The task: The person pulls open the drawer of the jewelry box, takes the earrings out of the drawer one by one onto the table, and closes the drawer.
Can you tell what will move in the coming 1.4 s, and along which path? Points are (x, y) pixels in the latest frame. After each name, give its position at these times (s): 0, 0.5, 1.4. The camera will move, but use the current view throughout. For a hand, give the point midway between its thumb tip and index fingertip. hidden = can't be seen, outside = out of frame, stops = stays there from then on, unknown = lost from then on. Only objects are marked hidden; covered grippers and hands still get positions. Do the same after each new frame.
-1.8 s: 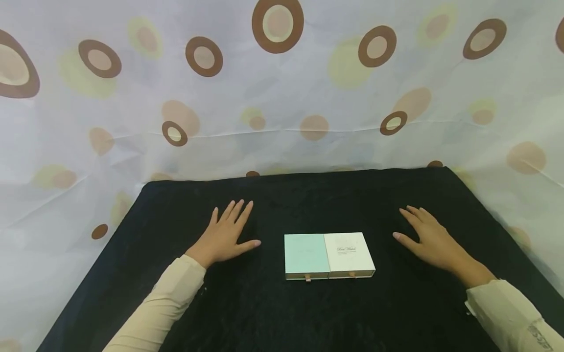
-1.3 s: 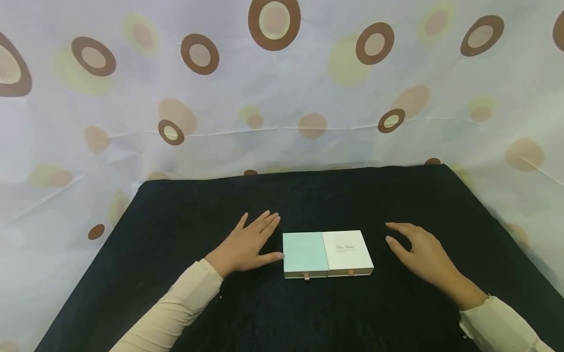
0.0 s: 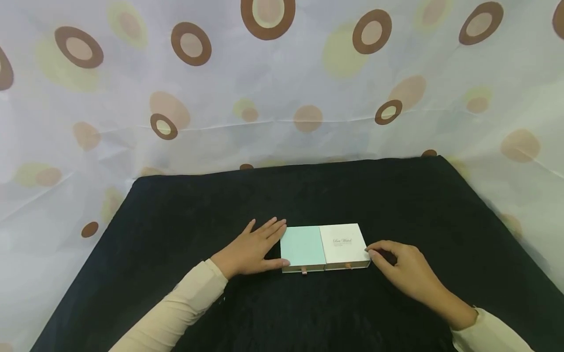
right hand: (370, 249) (335, 268) (315, 272)

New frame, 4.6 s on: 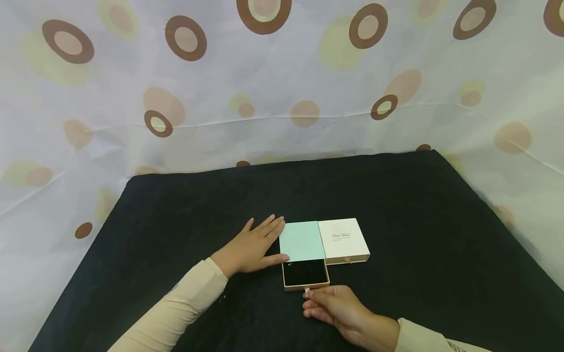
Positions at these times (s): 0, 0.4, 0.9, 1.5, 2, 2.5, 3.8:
right hand: (310, 291) (310, 294) (309, 297) (305, 306) (308, 270) (303, 263) (299, 269)

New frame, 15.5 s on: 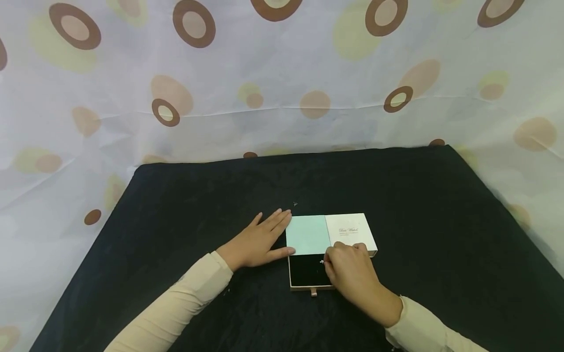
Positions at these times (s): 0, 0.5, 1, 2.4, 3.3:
small silver star earring: (323, 261) (322, 262) (322, 261) (317, 248) (313, 198)
right hand: (332, 260) (331, 260) (331, 260) (327, 247) (323, 199)

